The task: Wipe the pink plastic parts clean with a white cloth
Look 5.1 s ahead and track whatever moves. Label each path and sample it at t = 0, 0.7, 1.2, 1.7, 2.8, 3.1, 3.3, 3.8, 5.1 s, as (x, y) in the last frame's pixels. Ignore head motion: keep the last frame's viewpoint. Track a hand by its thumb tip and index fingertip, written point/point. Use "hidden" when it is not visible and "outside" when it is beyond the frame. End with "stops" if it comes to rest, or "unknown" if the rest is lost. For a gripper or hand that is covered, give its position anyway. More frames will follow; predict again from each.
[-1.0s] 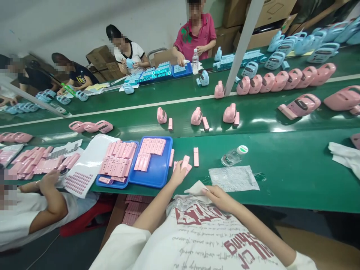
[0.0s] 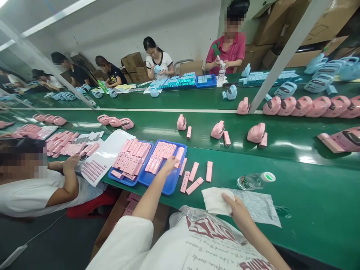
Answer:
white cloth: (217, 200) (224, 157) (228, 172) (215, 176) (212, 194) (220, 187) (220, 168) (211, 170) (221, 167)
pink plastic stick part: (178, 157) (205, 177) (209, 181) (202, 186) (212, 171) stops
pink plastic stick part: hidden hidden hidden hidden (173, 150) (179, 155) (193, 166) (201, 160) (206, 181)
left hand: (181, 158)/(181, 157) (200, 171)/(207, 175) (213, 185)/(212, 181) (205, 169)/(215, 184) (178, 153)/(175, 151) (181, 153)/(183, 155) (193, 159)/(200, 167) (200, 154)/(210, 162) (220, 188)/(215, 174)
right hand: (221, 192)/(216, 193) (228, 162)/(222, 160) (242, 170)/(228, 166) (213, 194)/(203, 178) (219, 189)/(216, 188) (225, 183)/(222, 182) (221, 170)/(217, 166) (213, 182)/(207, 170) (222, 179)/(215, 169)

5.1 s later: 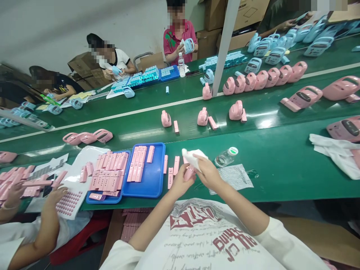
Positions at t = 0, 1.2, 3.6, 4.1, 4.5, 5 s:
white cloth: (193, 157) (199, 202) hidden hidden (199, 187) (198, 184)
pink plastic stick part: (188, 173) (183, 156) stops
left hand: (197, 177)/(192, 165) (171, 249)/(172, 248) unknown
right hand: (195, 169)/(188, 161) (191, 195)/(202, 198) unknown

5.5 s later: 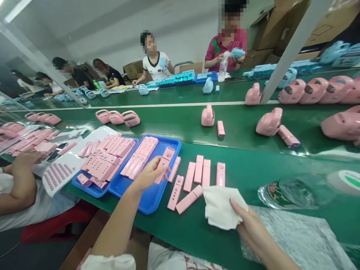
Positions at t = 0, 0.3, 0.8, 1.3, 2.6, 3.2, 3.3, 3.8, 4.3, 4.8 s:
white cloth: (224, 207) (219, 177) (229, 171) (187, 187) (192, 184) (223, 171) (219, 172) (178, 194) (190, 183) (192, 198)
pink plastic stick part: (164, 165) (186, 190) (194, 188) hidden (179, 179) (181, 181) (180, 182) (183, 191) (186, 202) (183, 168)
left hand: (167, 164)/(168, 165) (190, 195)/(190, 188) (200, 186)/(200, 185) (172, 168)/(195, 176) (173, 166)/(182, 165) (177, 168)/(185, 172) (178, 169)/(185, 173) (181, 173)/(194, 175) (191, 177)/(197, 186) (184, 169)/(179, 158)
right hand: (229, 198)/(221, 196) (221, 182)/(212, 175) (239, 164)/(234, 171) (193, 202)/(183, 188) (186, 197)/(185, 180) (226, 170)/(223, 169) (229, 170)/(224, 166) (183, 211)/(173, 194) (191, 198)/(185, 178) (196, 190)/(193, 203)

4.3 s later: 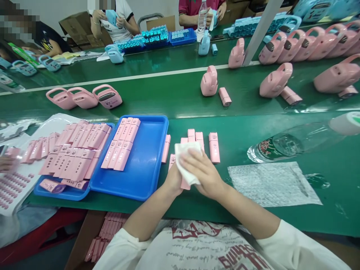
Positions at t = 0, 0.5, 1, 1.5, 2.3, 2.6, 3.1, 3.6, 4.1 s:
white cloth: (188, 160) (192, 175) (193, 168) (207, 149) (189, 161) (211, 146) (191, 161) (200, 153) (193, 157)
pink plastic stick part: (185, 180) (175, 147) (176, 141) stops
pink plastic stick part: (123, 156) (123, 156) (117, 156) (171, 172) (186, 178) (186, 163) (186, 176) (189, 169) (185, 174)
left hand: (187, 154)/(194, 161) (176, 147)/(168, 137) (132, 156)/(126, 149) (172, 158)/(173, 152) (167, 159)/(195, 160) (182, 154)/(193, 156) (177, 159)/(196, 158) (184, 153)/(198, 165) (181, 155)/(193, 161)
right hand: (192, 176)/(182, 157) (197, 166)/(193, 179) (200, 158)/(193, 166) (216, 147)/(204, 144) (196, 176)/(183, 165) (221, 142)/(208, 141) (195, 178)/(181, 167) (202, 161)/(192, 145) (196, 173)/(186, 161)

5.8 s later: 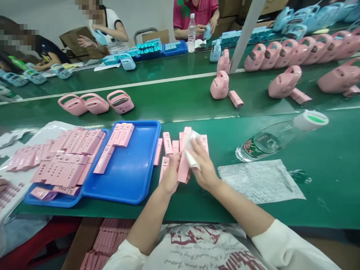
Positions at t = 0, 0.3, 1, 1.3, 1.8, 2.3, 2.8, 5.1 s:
white cloth: (192, 150) (184, 152) (203, 148) (203, 148) (198, 148) (187, 153) hidden hidden
pink plastic stick part: (184, 163) (181, 161) (175, 158) (175, 158) (177, 160) (177, 169) (175, 161) (178, 139)
pink speaker with handle: (120, 102) (120, 102) (120, 102) (120, 102) (120, 102) (120, 102) (120, 102) (134, 170)
right hand: (192, 168)/(184, 150) (184, 173)/(176, 157) (210, 139)/(204, 139) (207, 142)/(201, 142) (197, 156)/(192, 147) (184, 167)/(177, 155) unknown

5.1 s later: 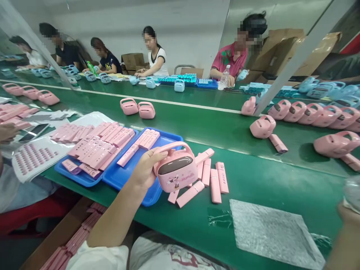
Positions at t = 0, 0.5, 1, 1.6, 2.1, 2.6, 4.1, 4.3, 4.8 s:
white cloth: hidden hidden (315, 167) (200, 195) (235, 184) (248, 201) (209, 191) (228, 170) (210, 177)
pink speaker with handle: (176, 169) (185, 181) (194, 182) (199, 171) (206, 188) (207, 199) (203, 177) (203, 178) (202, 162)
left hand: (169, 152)/(172, 151) (174, 166)/(183, 160) (187, 171)/(187, 173) (193, 167)/(197, 171) (189, 166)/(190, 180) (188, 163)/(183, 181) (205, 193)/(204, 175) (209, 195)/(198, 165) (190, 168)/(204, 171)

